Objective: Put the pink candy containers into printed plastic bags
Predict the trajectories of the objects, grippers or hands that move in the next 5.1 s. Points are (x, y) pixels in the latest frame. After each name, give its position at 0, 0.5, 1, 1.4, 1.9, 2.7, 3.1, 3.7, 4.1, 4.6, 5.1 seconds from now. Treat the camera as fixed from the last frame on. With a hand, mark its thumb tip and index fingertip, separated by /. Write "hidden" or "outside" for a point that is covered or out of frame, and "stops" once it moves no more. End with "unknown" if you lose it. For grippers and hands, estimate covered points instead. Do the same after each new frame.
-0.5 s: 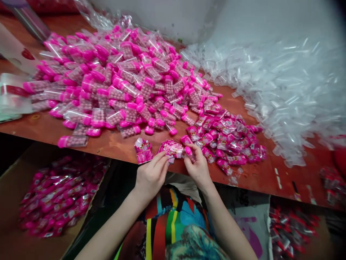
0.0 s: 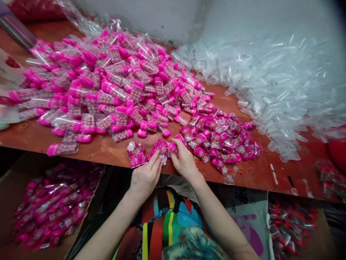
clear candy container with pink cap: (173, 148) (168, 148) (175, 150) (172, 150) (177, 152) (177, 152) (176, 150) (176, 151) (179, 151) (179, 151) (180, 155)
left hand: (161, 165)/(163, 157) (161, 166)/(161, 158) (164, 156)/(164, 161) (161, 155)/(158, 165) (159, 155)/(158, 161) (154, 153)/(153, 164) (162, 152)/(159, 159) (167, 151)/(161, 162) (168, 152)/(161, 161) (165, 152)/(159, 164) (162, 149)/(159, 160)
right hand: (173, 152)/(171, 140) (169, 151)/(165, 143) (168, 153)/(171, 147) (167, 152)/(167, 146) (171, 153)/(172, 146) (170, 154)/(173, 147) (168, 155)/(171, 145) (169, 155)/(172, 147) (174, 153)/(175, 148) (173, 153)/(176, 146) (189, 146)/(176, 148)

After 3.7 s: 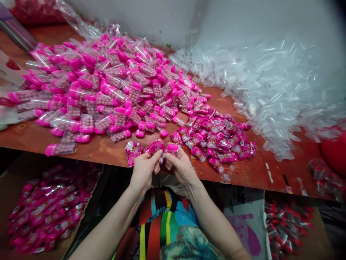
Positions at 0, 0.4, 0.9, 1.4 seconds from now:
right hand: (166, 155)/(169, 147) (170, 153)/(172, 148) (170, 153)/(173, 146) (186, 146)/(173, 148)

